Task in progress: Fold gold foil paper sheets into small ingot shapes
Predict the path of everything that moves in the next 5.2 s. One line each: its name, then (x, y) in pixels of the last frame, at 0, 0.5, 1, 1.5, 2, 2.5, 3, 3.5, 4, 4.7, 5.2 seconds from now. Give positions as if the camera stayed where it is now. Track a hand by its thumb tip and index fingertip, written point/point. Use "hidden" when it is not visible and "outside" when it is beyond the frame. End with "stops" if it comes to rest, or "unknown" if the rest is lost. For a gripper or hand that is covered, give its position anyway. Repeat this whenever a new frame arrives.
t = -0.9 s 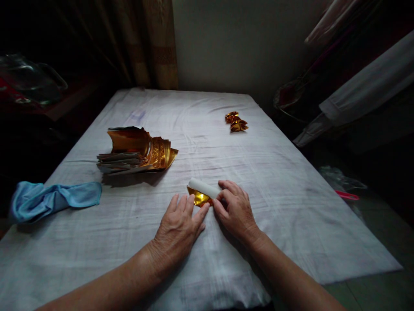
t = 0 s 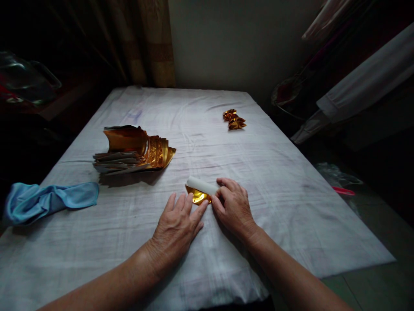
left hand: (201, 220)/(205, 201) (202, 220)/(205, 200) (202, 219)/(205, 201) (202, 218)/(204, 201) (200, 221)/(203, 202) (199, 220)/(203, 202) (198, 221)/(202, 203) (184, 206)/(191, 199) (189, 204)/(193, 189) (185, 210)/(196, 200) (185, 202)/(192, 190)
right hand: (214, 196)/(216, 200) (214, 194)/(216, 199) (213, 195)/(216, 199) (219, 192)/(215, 193) (213, 195)/(214, 192) (210, 201)/(204, 203) (211, 203)/(205, 197) (213, 206)/(206, 200) (210, 208)/(205, 201) (205, 220)/(196, 212) (223, 203)/(214, 196)

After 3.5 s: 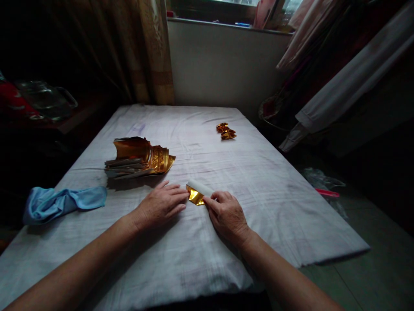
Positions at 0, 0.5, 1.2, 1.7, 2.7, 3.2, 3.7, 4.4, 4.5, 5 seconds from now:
left hand: (184, 205)/(190, 199) (188, 204)/(192, 191) (185, 209)/(194, 200) (185, 202)/(190, 192) (194, 209)/(197, 203) (197, 207)/(196, 206) (196, 204)/(196, 204) (196, 205)/(197, 204) (196, 207)/(197, 204) (193, 211)/(196, 206)
right hand: (210, 205)/(203, 201) (207, 206)/(202, 200) (202, 217)/(194, 210) (218, 202)/(210, 196) (209, 213)/(202, 203) (201, 212)/(200, 208) (201, 205)/(200, 208) (204, 207)/(200, 206) (203, 206)/(201, 208) (203, 202)/(204, 207)

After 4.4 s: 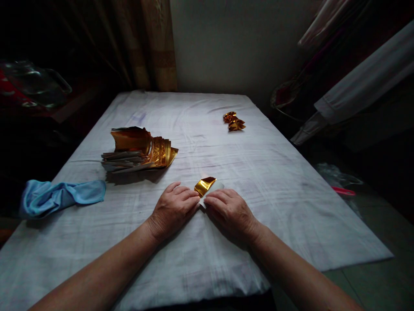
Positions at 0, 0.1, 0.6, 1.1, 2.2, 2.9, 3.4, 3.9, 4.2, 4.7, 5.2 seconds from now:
gold foil sheet with white backing: (205, 190) (205, 190) (205, 189) (203, 188) (203, 189) (206, 190) (210, 194) (207, 197) (204, 198) (203, 197) (204, 195)
left hand: (200, 203)/(200, 202) (200, 205)/(200, 202) (196, 209)/(199, 204) (195, 211)/(200, 204) (198, 211)/(202, 206) (197, 210)/(199, 208) (199, 204)/(197, 207) (195, 201)/(198, 202) (199, 219)/(206, 207) (213, 215)/(210, 213) (204, 205)/(206, 203)
right hand: (208, 206)/(204, 204) (207, 205)/(205, 206) (207, 199)/(208, 204) (208, 197)/(209, 202) (206, 198)/(208, 199) (224, 191)/(219, 192) (231, 202)/(220, 195) (219, 206)/(214, 204) (218, 209)/(212, 208) (217, 207)/(214, 208) (221, 204)/(220, 205)

